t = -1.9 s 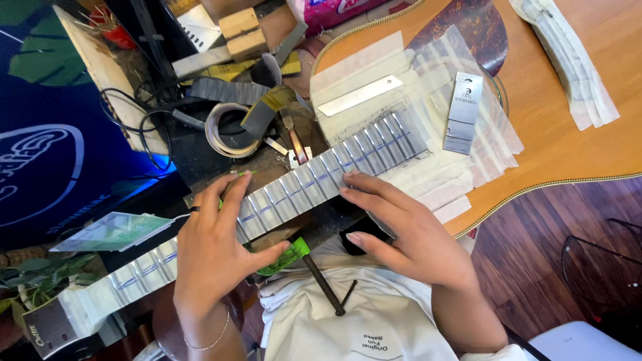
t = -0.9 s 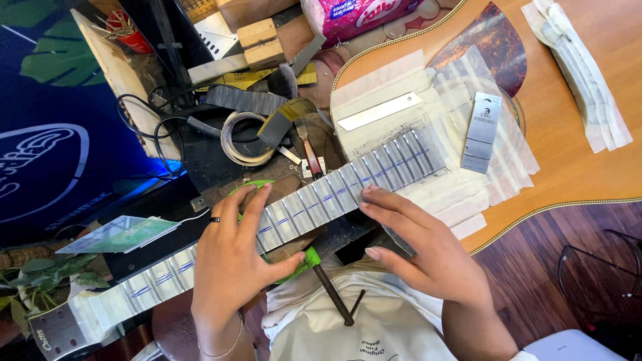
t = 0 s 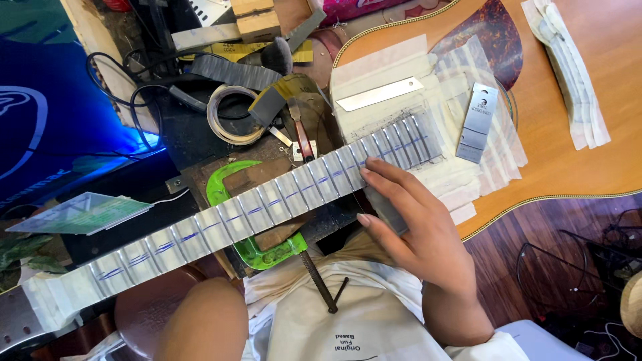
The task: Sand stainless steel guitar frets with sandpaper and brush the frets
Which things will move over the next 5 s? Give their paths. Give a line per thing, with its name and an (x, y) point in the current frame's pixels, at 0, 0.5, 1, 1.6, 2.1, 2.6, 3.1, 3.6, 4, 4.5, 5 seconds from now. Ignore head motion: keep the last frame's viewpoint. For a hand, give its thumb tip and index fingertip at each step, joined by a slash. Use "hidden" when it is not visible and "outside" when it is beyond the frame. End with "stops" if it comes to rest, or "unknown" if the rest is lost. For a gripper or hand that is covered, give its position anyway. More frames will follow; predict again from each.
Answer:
folded yellow and grey sandpaper piece: (273, 101) (273, 101) (273, 101) (262, 114) (251, 89) (240, 63) (226, 33) (209, 36) stops
right hand: (364, 217)/(364, 173) (356, 216)/(355, 170) (439, 165)/(446, 123) (269, 120)/(251, 104) (230, 103)/(214, 89) (208, 94)/(192, 79) (215, 127)/(208, 112) (272, 133)/(244, 105) (459, 173)/(458, 139) (434, 207)/(433, 184) (430, 204)/(429, 182)

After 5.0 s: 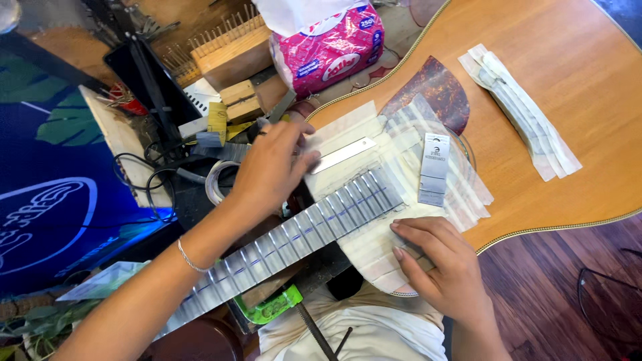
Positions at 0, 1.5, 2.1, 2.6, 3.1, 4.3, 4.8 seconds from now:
black long-handled brush: hidden hidden (63, 89) (450, 270) (388, 116) (139, 194) outside
long grey sandpaper strip with yellow back: (282, 106) (269, 65) (264, 92) stops
left hand: (315, 157)/(311, 136) (221, 115)/(240, 77) (49, 63)/outside (299, 262)/(305, 212) (271, 293)/(248, 244) (158, 357)/(115, 335) outside
right hand: (397, 249)/(395, 229) (346, 261)/(339, 240) (350, 274)/(338, 259) (456, 273)/(432, 255) (351, 118)/(368, 148) (114, 206)/(161, 212) outside/(3, 346)

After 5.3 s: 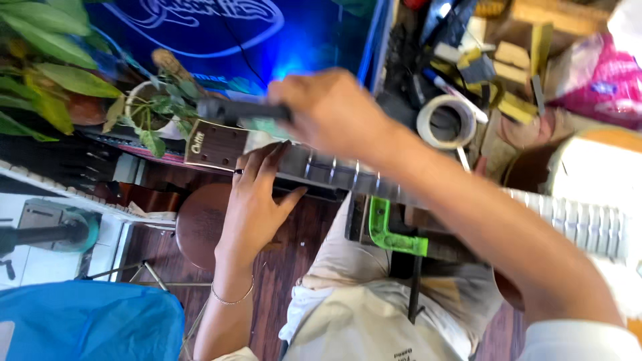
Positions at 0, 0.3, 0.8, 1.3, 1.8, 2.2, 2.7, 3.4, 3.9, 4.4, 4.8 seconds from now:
black long-handled brush: (263, 112) (420, 83) (590, 124) outside outside outside outside outside outside outside outside
silver utility knife blade: (616, 170) (616, 170) (616, 170) (616, 170) (616, 170) (589, 154) (561, 137) (541, 134) (549, 137) (550, 137) (567, 159)
left hand: (304, 193)/(286, 148) (342, 198)/(336, 153) (441, 215)/(452, 169) (515, 234)/(544, 190) (543, 237)/(576, 201) (557, 239)/(580, 207) (534, 126)/(536, 123) (513, 141)/(511, 132) (512, 123)/(518, 129) (525, 132)/(522, 127) (526, 131)/(518, 129)
right hand: (278, 122)/(278, 105) (390, 104)/(405, 120) (550, 115)/(544, 140) outside outside outside outside outside outside outside outside

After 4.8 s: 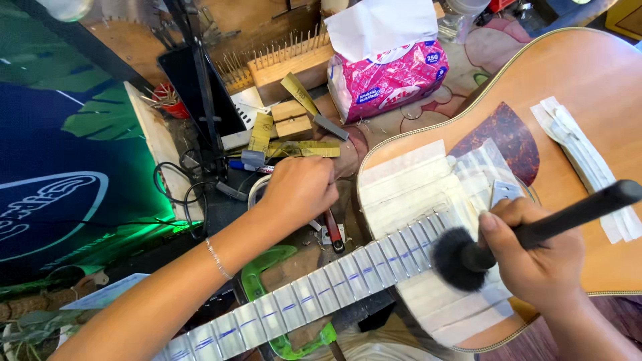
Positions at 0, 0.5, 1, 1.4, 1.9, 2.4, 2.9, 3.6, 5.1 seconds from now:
black long-handled brush: (537, 231) (502, 237) outside outside outside (441, 187) (509, 210) (346, 213) (359, 96)
silver utility knife blade: (365, 198) (374, 330) (419, 338) (450, 343) (484, 349) (464, 342) (433, 348) (286, 332) (336, 227)
left hand: (326, 184)/(321, 184) (331, 337)/(319, 347) (310, 323)/(302, 319) (378, 330)/(371, 332) (435, 341)/(430, 346) (418, 340)/(411, 341) (394, 351)/(387, 344) (231, 328)/(238, 336) (297, 234)/(292, 240)
right hand: (487, 215)/(497, 245) (451, 205)/(465, 234) (598, 284)/(599, 318) (640, 269)/(624, 309) outside (390, 180)/(401, 192) (436, 188)/(450, 210) (322, 207)/(330, 198) (417, 115)/(432, 120)

